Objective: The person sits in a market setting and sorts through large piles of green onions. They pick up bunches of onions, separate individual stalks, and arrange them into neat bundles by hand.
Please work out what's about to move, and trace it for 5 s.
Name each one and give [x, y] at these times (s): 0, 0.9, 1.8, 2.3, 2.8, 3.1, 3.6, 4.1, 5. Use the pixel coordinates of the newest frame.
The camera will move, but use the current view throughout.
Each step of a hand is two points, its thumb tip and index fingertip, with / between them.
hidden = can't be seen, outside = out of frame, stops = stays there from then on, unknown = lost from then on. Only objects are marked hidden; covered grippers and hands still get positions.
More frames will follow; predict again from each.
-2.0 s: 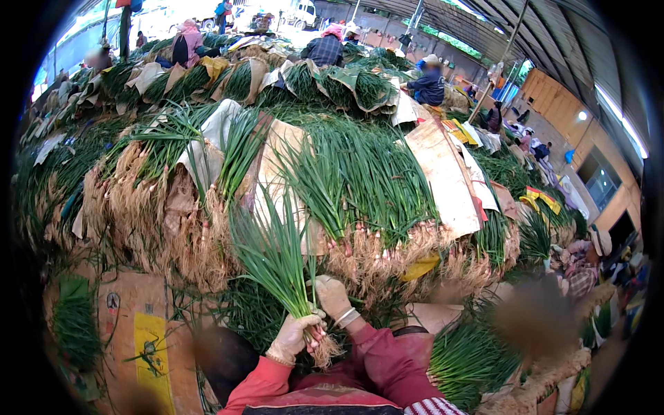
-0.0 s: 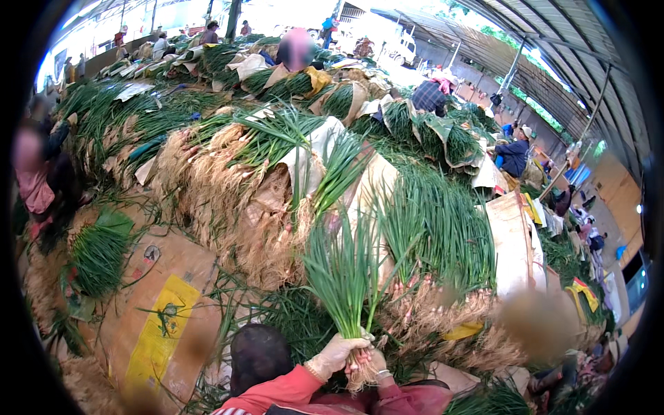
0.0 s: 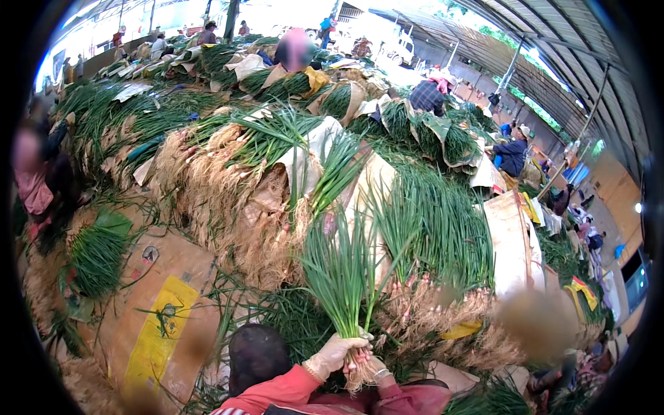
bunch of green onions: [344, 297] [350, 298] [330, 296] [336, 292] [335, 292] [337, 295] [335, 296] [341, 299] [342, 298]
green onion stalk: hidden hidden hidden [396, 242] [390, 261] [362, 307] [356, 308] hidden hidden
green onion stalk: hidden hidden hidden hidden hidden hidden [396, 259] [395, 264] [373, 299]
left hand: [366, 342]/[368, 338] [372, 343]/[375, 342] [353, 341]/[356, 333] [355, 339]/[358, 328] [359, 337]/[361, 327] [362, 335]/[363, 333] [357, 339]/[358, 336] [365, 339]/[368, 328] [365, 338]/[366, 337]
right hand: [352, 358]/[349, 355] [380, 330]/[382, 335] [368, 268]/[368, 259] [404, 289]/[409, 286] [408, 304]/[411, 303] [370, 336]/[370, 337] [358, 324]/[354, 330] [395, 308]/[401, 310] [373, 338]/[375, 336]

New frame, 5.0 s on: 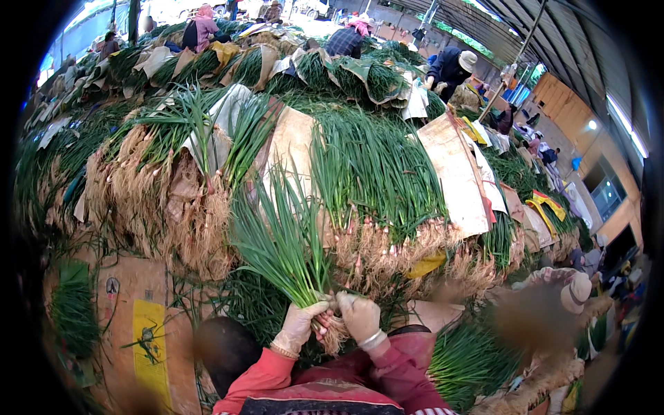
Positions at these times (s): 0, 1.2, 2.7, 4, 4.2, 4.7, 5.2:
bunch of green onions: [288, 267] [276, 274] [284, 273] [289, 259] [284, 241] [293, 248] [300, 259]
green onion stalk: hidden hidden hidden hidden hidden [360, 216] [343, 248]
left hand: [325, 303]/[327, 301] [306, 313]/[309, 299] [319, 314]/[318, 308] [325, 302]/[325, 289] [323, 290]/[323, 271] [323, 292]/[326, 281] [335, 305]/[335, 299]
right hand: [333, 300]/[335, 297] [323, 292]/[328, 287] [331, 296]/[328, 292] [331, 302]/[336, 299] [341, 243]/[345, 242] [358, 250]/[357, 254] [342, 291]/[332, 293]

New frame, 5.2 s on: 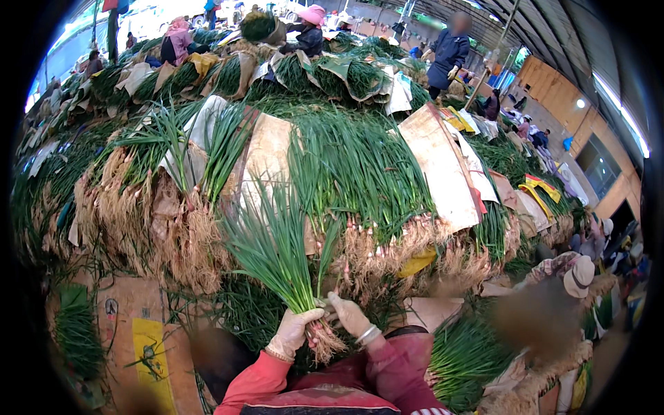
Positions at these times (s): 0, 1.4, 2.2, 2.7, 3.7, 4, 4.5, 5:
bunch of green onions: [283, 270] [254, 265] [280, 264] [284, 266] [276, 271] [280, 272] [281, 268] [273, 264]
green onion stalk: [327, 254] [300, 238] hidden hidden hidden hidden hidden hidden
green onion stalk: hidden hidden [394, 221] [347, 253] [314, 251] [317, 262] hidden hidden
handful of green onions: hidden hidden hidden hidden hidden [400, 191] [403, 189] [383, 179]
left hand: [321, 313]/[322, 307] [295, 313]/[294, 294] [311, 305]/[315, 290] [317, 306]/[319, 294] [315, 312]/[317, 307] [317, 313]/[318, 307] [313, 310]/[317, 287] [305, 307]/[306, 283]
right hand: [328, 298]/[320, 300] [385, 246]/[399, 246] [387, 257]/[390, 262] [347, 296]/[348, 301] [317, 291]/[320, 296] [319, 295]/[317, 305] [402, 229]/[421, 219] [374, 222]/[393, 203]

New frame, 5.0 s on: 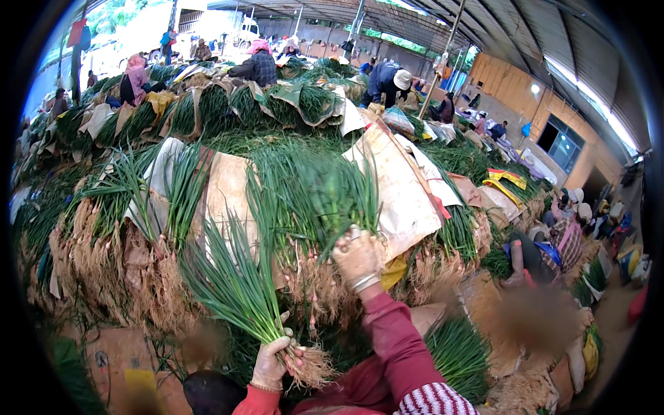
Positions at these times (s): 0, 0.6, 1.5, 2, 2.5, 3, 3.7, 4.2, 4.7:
bunch of green onions: [247, 301] [206, 305] [250, 296] [243, 306] [237, 312] [240, 306] [239, 305] [247, 306] [248, 310]
green onion stalk: hidden hidden hidden hidden hidden [300, 231] [279, 273] [268, 284] [267, 284]
left hand: [285, 339]/[282, 316] [243, 357]/[232, 315] [279, 336]/[281, 316] [283, 337]/[286, 325] [275, 344]/[278, 324] [281, 343]/[283, 324] [283, 335]/[286, 324] [288, 340]/[292, 334] [292, 344]/[291, 334]
right hand: [341, 246]/[357, 225] [376, 273]/[375, 268] [358, 255]/[356, 256] [313, 312]/[310, 315] [307, 308]/[303, 299] [320, 266]/[327, 266] [312, 314]/[310, 315] [279, 311]/[271, 322] [284, 305]/[284, 322]

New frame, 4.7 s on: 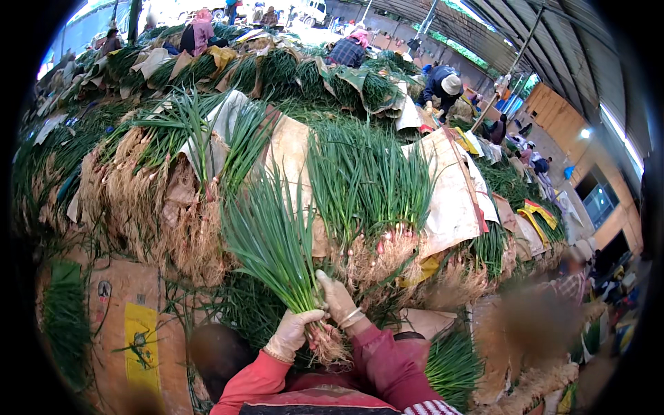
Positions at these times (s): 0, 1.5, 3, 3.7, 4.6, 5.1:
right hand: [322, 273]/[316, 290] [326, 288]/[325, 298] [329, 322]/[343, 322] [342, 282]/[345, 280] [318, 285]/[325, 285] [324, 272]/[325, 281]

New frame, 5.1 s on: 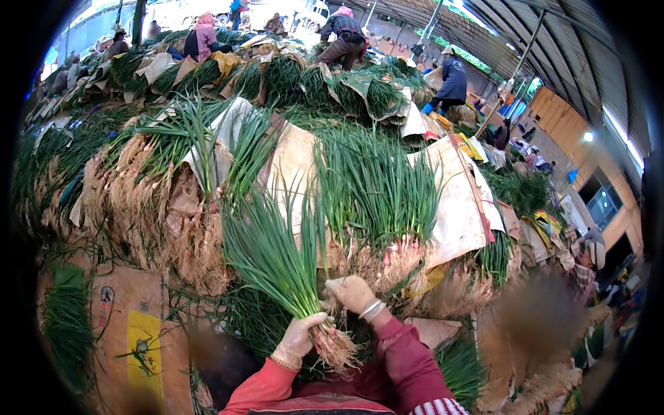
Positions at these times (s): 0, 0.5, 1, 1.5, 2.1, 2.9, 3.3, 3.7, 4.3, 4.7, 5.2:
green onion stalk: [323, 239] [316, 257] [327, 262] hidden hidden hidden hidden hidden hidden hidden hidden
green onion stalk: hidden hidden hidden hidden hidden [339, 216] [338, 239] [324, 253] [331, 254] [330, 263] hidden
left hand: [322, 315]/[325, 307] [312, 317]/[317, 302] [323, 317]/[327, 308] [322, 318]/[327, 312] [324, 322]/[327, 314] [315, 315]/[321, 305] [315, 315]/[320, 305] [319, 316]/[329, 307] [323, 319]/[329, 313] [320, 320]/[329, 314] [324, 327]/[328, 323]
right hand: [328, 284]/[329, 293] [339, 327]/[337, 323] [337, 309]/[343, 312] [326, 291]/[315, 298] [328, 307]/[334, 307] [356, 262]/[358, 262] [346, 291]/[343, 297] [334, 296]/[327, 300] [323, 300]/[323, 305] [333, 299]/[319, 299] [327, 306]/[331, 308]

